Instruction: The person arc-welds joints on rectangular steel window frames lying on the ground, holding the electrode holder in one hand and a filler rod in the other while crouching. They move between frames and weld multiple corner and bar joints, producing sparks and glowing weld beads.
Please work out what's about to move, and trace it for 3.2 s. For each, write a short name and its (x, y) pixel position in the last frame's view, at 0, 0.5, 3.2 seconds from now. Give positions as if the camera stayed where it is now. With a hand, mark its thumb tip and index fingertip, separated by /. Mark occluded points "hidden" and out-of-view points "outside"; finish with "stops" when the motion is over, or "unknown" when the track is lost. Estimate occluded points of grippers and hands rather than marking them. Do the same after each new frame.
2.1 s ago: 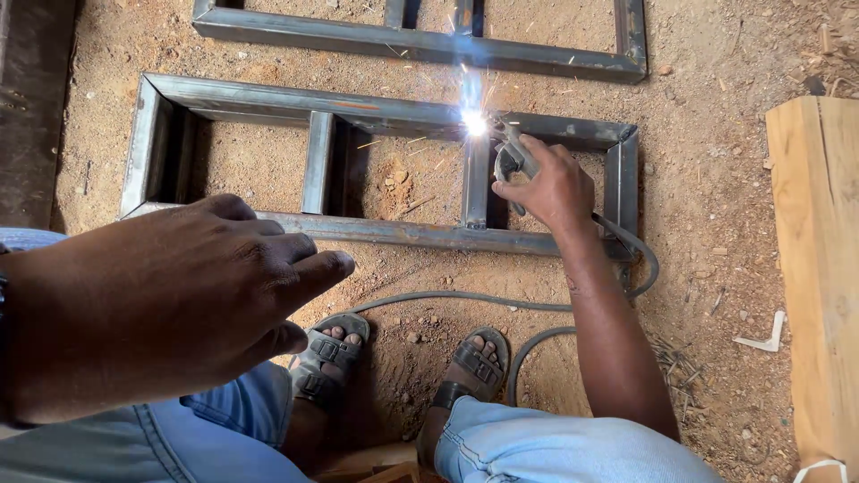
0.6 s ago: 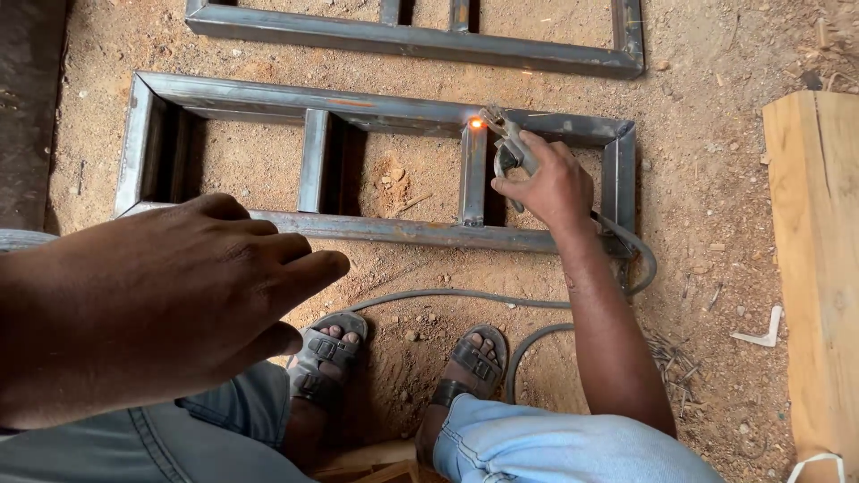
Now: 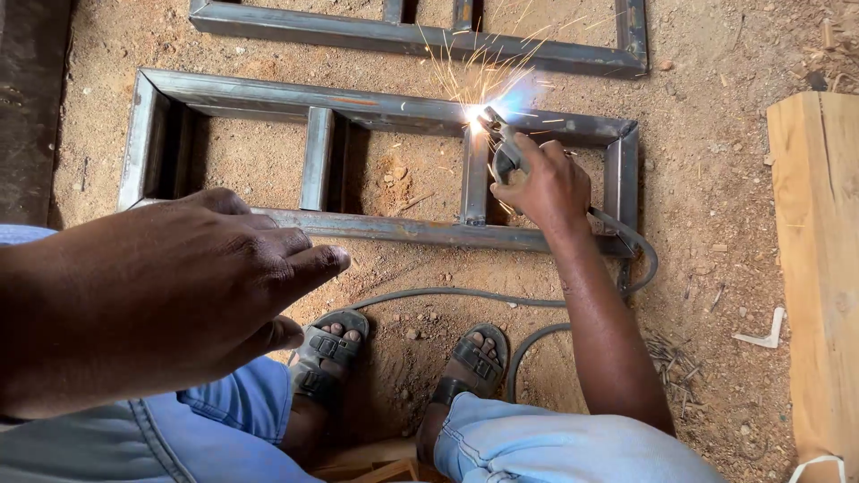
welding electrode holder with cable: (507, 145) (525, 147) hidden
left hand: (289, 348)/(330, 259) (284, 348)/(325, 260) (409, 130)/(402, 125)
right hand: (499, 192)/(520, 136) (505, 185)/(540, 130) outside

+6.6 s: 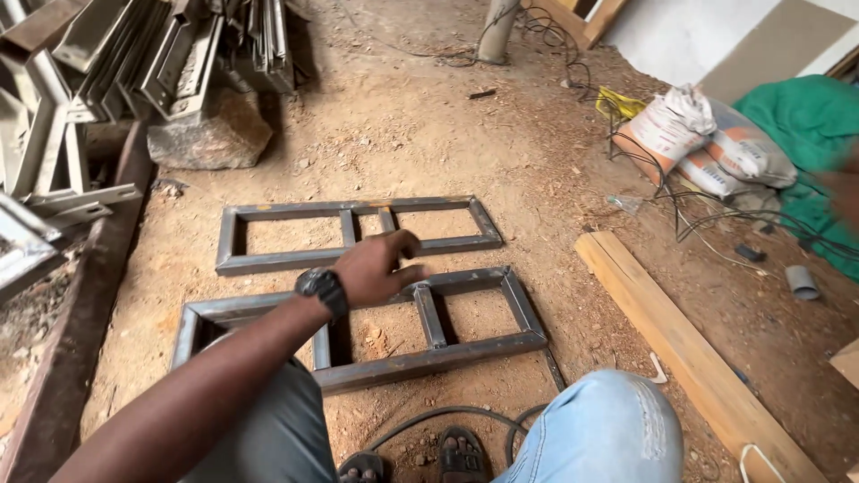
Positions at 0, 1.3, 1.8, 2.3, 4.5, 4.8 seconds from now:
welding electrode holder with cable: hidden hidden (677, 311) (539, 238) (459, 236) (438, 283)
pale coated welding electrode: hidden (331, 252) (377, 169) (391, 175) (366, 219) (346, 267)
left hand: (425, 270)/(415, 247) (341, 263)/(347, 256) (431, 177)/(417, 179) (432, 174)/(422, 176) outside outside

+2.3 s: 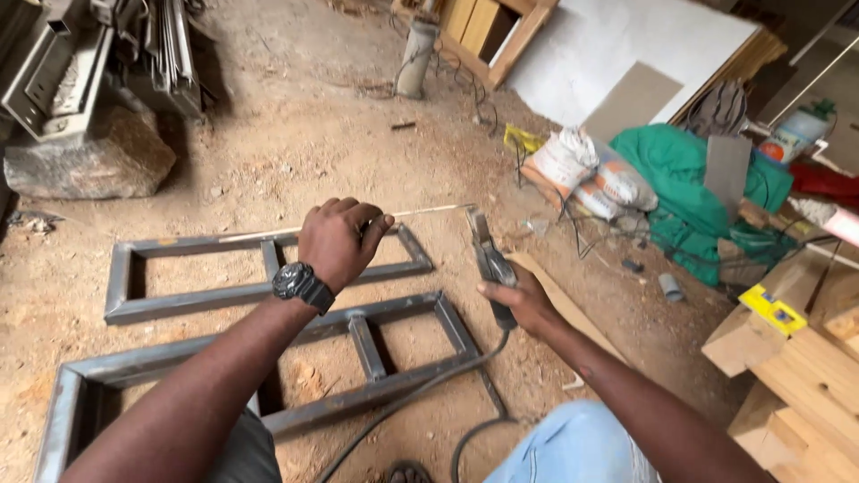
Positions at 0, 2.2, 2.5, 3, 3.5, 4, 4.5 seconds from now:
welding electrode holder with cable: (493, 268) (413, 272) (397, 322) (375, 342) (374, 380) (356, 340) (338, 353)
pale coated welding electrode: (346, 223) (314, 264) (298, 318) (281, 343) (287, 381) (264, 345) (241, 364)
left hand: (389, 219)/(378, 221) outside outside outside outside outside outside
right hand: (484, 288)/(489, 278) (425, 313)/(436, 294) (410, 371)/(418, 318) (391, 394)/(375, 320) (411, 426)/(371, 352) (375, 397)/(361, 322) (357, 407)/(342, 328)

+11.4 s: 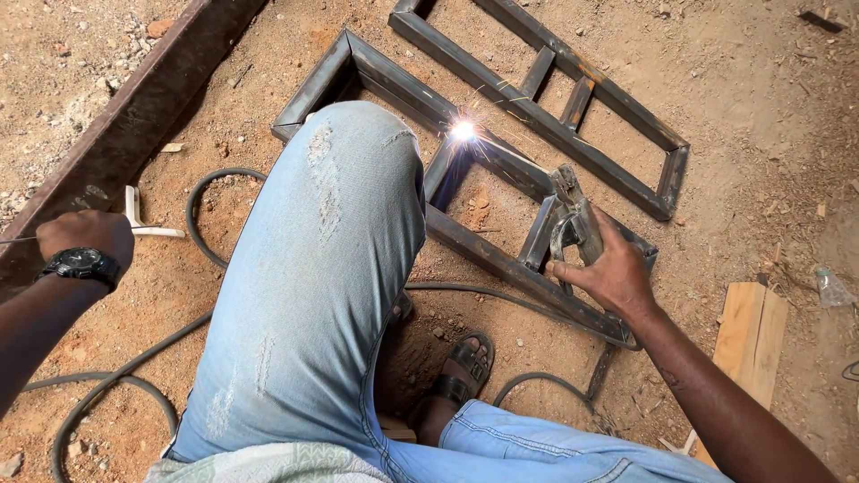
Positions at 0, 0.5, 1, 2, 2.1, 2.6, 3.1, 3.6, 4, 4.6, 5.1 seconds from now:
welding electrode holder with cable: (576, 217) (578, 218) (577, 219) (589, 222) (585, 242) (561, 301) (543, 289) (538, 290) (544, 286) stops
pale coated welding electrode: (509, 153) (511, 152) (511, 153) (505, 147) (496, 166) (476, 227) (461, 219) (457, 220) (464, 217) stops
thin dark filler rod: (40, 239) (41, 236) (39, 235) (21, 242) (18, 245) (29, 237) (41, 243) stops
right hand: (550, 269)/(601, 206) (551, 270)/(600, 207) (549, 270)/(596, 208) (561, 286)/(604, 212) (564, 305)/(600, 230) (551, 364)/(575, 288) (533, 348)/(551, 264) (530, 351)/(547, 264) (534, 346)/(553, 264) stops

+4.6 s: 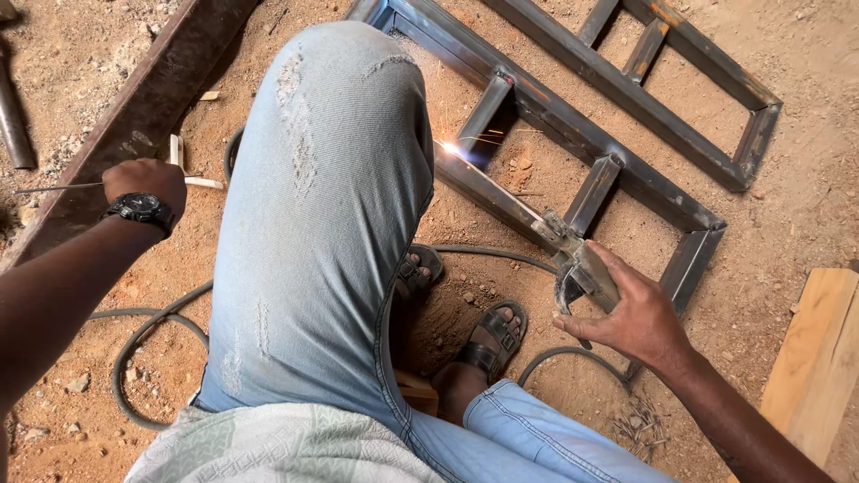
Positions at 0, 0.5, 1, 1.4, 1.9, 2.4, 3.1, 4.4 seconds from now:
welding electrode holder with cable: (578, 262) (584, 260) (577, 260) (579, 262) (587, 274) (588, 275) (583, 277) (566, 294)
pale coated welding electrode: (497, 184) (499, 177) (493, 184) (496, 185) (502, 192) (501, 191) (488, 202) (490, 211)
thin dark filler rod: (102, 184) (102, 185) (104, 185) (104, 187) (104, 188) (102, 191) (106, 198) (102, 204)
right hand: (562, 325)/(593, 240) (565, 323)/(600, 239) (561, 323)/(591, 240) (561, 326)/(591, 242) (571, 333)/(602, 251) (568, 335)/(603, 253) (590, 309)/(592, 271) (564, 352)/(578, 267)

